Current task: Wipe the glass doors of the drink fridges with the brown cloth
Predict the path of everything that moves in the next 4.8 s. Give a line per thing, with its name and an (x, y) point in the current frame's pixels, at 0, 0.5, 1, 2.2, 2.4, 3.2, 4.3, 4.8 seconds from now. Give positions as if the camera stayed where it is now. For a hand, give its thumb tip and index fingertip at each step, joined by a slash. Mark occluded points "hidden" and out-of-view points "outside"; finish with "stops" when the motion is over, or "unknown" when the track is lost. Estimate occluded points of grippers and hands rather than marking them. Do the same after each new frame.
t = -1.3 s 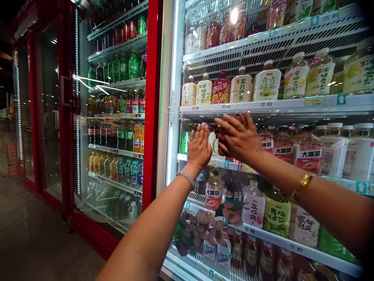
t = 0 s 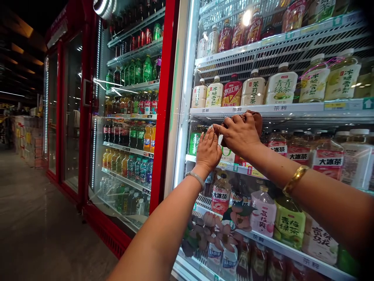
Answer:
brown cloth: (244, 128) (242, 142) (238, 136) (242, 139) (241, 140) (239, 134) (242, 135) (244, 133)
left hand: (217, 146)/(217, 130) (217, 145)/(218, 129) (219, 144)/(218, 130) (213, 146)/(216, 138) (213, 145)/(214, 136) (211, 145)/(213, 139) (211, 146)/(214, 142) (212, 147)/(219, 137)
right hand: (224, 133)/(216, 127) (223, 151)/(221, 142) (219, 141)/(211, 132) (224, 146)/(221, 135) (223, 150)/(220, 139) (221, 140)/(219, 132) (225, 143)/(222, 138) (226, 138)/(221, 133)

